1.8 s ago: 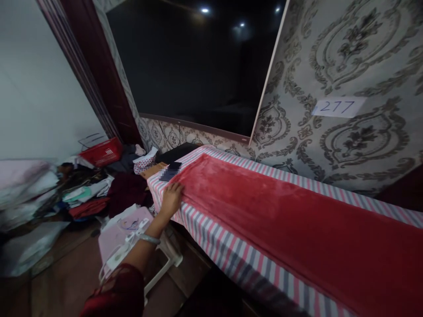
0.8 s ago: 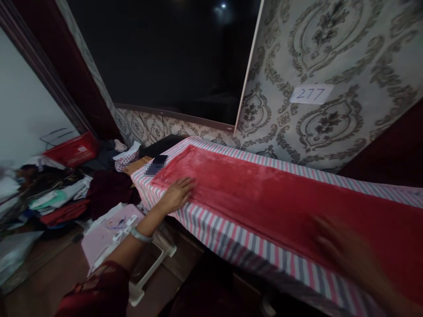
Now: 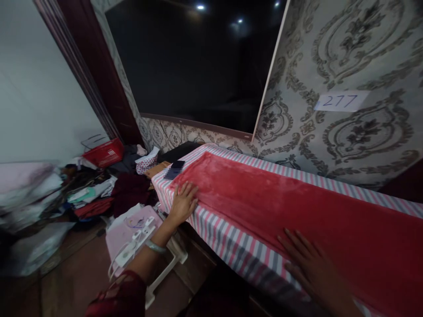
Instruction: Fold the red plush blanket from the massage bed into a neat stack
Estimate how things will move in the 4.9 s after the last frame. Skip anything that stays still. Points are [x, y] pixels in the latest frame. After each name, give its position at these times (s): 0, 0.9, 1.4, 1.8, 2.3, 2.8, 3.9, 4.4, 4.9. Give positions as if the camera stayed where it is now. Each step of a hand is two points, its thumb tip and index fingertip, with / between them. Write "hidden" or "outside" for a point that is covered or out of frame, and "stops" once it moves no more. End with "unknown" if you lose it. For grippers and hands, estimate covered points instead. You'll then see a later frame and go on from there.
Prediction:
red plush blanket: [314, 222] [328, 221] [342, 223] [358, 234] [373, 243] [346, 232] [336, 231] [343, 235] [336, 231]
left hand: [196, 200]/[198, 189] [175, 183]/[170, 188] [181, 176]/[177, 180] unknown
right hand: [285, 262]/[277, 238] [283, 261]/[276, 237] [280, 259]/[274, 236] [278, 256]/[273, 233] [284, 252]/[278, 232] [282, 180]/[285, 175] [295, 180]/[299, 167] [290, 183]/[300, 172] [269, 197]/[277, 186]

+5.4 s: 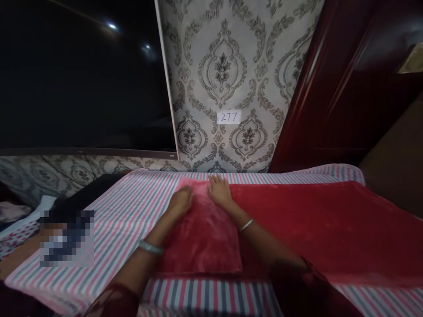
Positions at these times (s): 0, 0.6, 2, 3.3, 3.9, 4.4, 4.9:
left hand: [191, 193]/[193, 189] [201, 194]/[195, 185] [199, 193]/[197, 186] [192, 221]/[191, 207] [182, 235]/[183, 220] stops
right hand: [209, 185]/[209, 177] [212, 192]/[217, 185] [213, 193]/[220, 185] [217, 223]/[225, 206] [181, 246]/[185, 225] [220, 251]/[226, 229] [220, 244]/[222, 224]

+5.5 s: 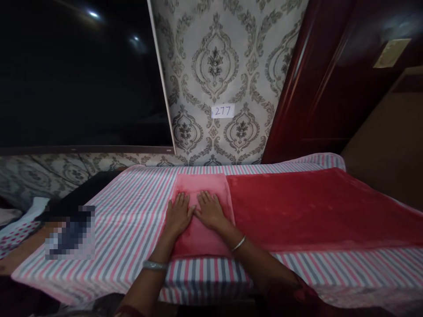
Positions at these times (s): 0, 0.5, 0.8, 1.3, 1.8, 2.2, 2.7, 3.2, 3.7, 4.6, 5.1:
left hand: [191, 207]/[188, 197] [189, 197]/[189, 191] [192, 182]/[191, 176] [194, 185]/[192, 179] [191, 194]/[191, 185] [192, 223]/[190, 207] [193, 223]/[190, 207] [197, 232]/[194, 216] [198, 237]/[196, 220] [192, 209]/[190, 196] [193, 210]/[190, 197]
right hand: [195, 209]/[199, 196] [212, 194]/[214, 184] [199, 182]/[197, 177] [214, 183]/[220, 175] [198, 212]/[201, 195] [204, 233]/[207, 213] [235, 228]/[235, 211] [235, 226]/[233, 204] [230, 224]/[225, 208] [203, 208]/[205, 194] [205, 209]/[207, 195]

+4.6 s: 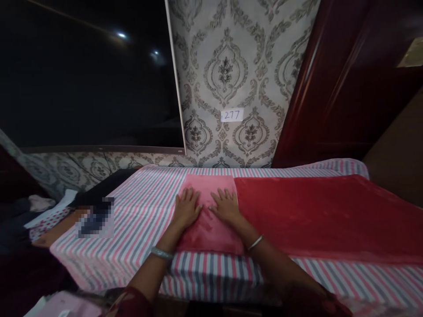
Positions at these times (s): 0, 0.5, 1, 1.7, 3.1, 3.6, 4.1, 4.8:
red plush blanket: [254, 215] [254, 215] [254, 215] [254, 215] hidden hidden [245, 209] [247, 208]
left hand: [198, 205]/[197, 193] [199, 206]/[197, 194] [200, 206]/[197, 194] [203, 186]/[200, 180] [248, 196]/[250, 187] [251, 201]/[252, 191] [247, 183]/[246, 182] [240, 180]/[240, 179]
right hand: [209, 205]/[211, 192] [210, 206]/[214, 193] [221, 196]/[224, 186] [215, 184]/[220, 178] unknown

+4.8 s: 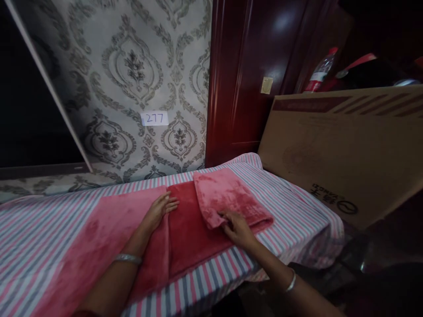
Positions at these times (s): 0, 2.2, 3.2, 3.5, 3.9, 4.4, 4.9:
right hand: [226, 226]/[220, 223] [249, 213]/[247, 203] [260, 224]/[266, 207] [267, 220]/[266, 208] [270, 224]/[262, 214] [269, 225]/[261, 215] [270, 232]/[256, 210]

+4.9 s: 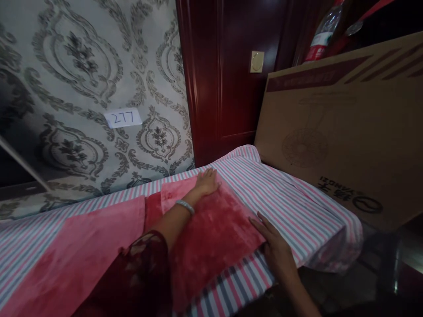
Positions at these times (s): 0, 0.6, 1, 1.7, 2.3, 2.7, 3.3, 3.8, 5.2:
red plush blanket: [153, 242] [153, 242] [153, 250] [156, 251] [155, 249] [155, 249] [155, 249] [155, 249] [151, 254]
left hand: [219, 184]/[215, 172] [224, 187]/[217, 177] [193, 180]/[193, 180] [170, 188]/[169, 189] [186, 195]/[181, 185] [197, 218]/[187, 200] [205, 250]/[198, 220] [181, 263]/[189, 244] outside
right hand: [268, 245]/[250, 219] [268, 247]/[251, 224] [271, 223]/[261, 205] [206, 187]/[207, 181] [207, 188]/[208, 181] [216, 207]/[215, 195] [218, 218]/[217, 203] [224, 230]/[221, 214] [132, 295]/[149, 250]

